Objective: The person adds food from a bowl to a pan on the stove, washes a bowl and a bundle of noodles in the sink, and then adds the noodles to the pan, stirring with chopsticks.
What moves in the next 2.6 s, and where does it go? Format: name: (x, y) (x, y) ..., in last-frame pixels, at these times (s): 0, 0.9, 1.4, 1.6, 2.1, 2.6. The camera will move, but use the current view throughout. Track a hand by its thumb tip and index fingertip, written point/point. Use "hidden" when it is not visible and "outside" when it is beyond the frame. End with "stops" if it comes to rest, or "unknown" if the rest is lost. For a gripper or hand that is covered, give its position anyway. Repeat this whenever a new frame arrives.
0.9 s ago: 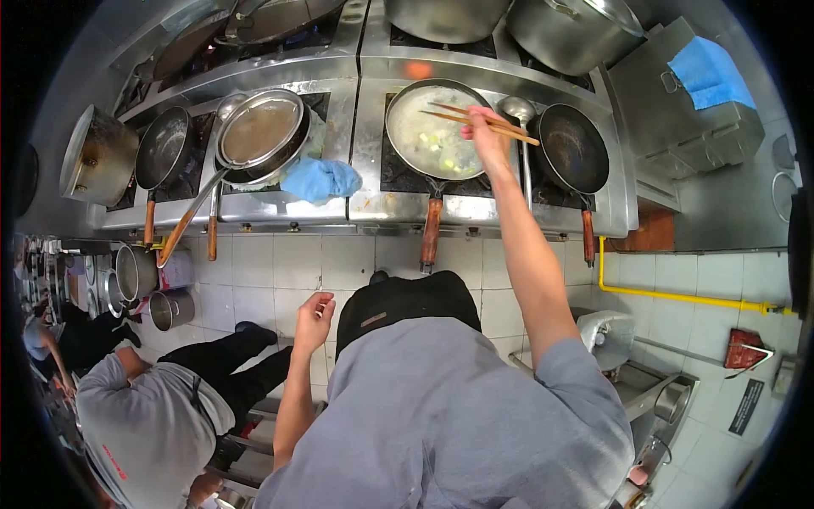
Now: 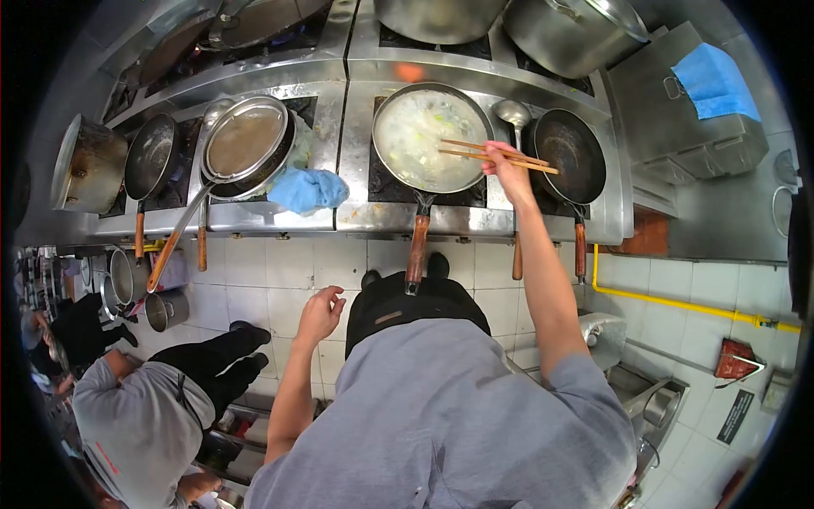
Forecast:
pair of long wooden chopsticks: (499, 157) (531, 153) (486, 148) (479, 151) (548, 109) (527, 172)
bunch of pale translucent noodles: hidden hidden hidden hidden (463, 81) (454, 130)
left hand: (343, 302)/(341, 293) (343, 308)/(341, 300) (345, 306)/(344, 299) (339, 315)/(338, 308) (349, 303)/(348, 296) (428, 171)/(422, 161)
right hand: (492, 147)/(485, 145) (530, 144)/(522, 139) (478, 136)/(471, 138) (486, 141)/(477, 142) (574, 115)/(559, 107) (548, 172)/(533, 163)

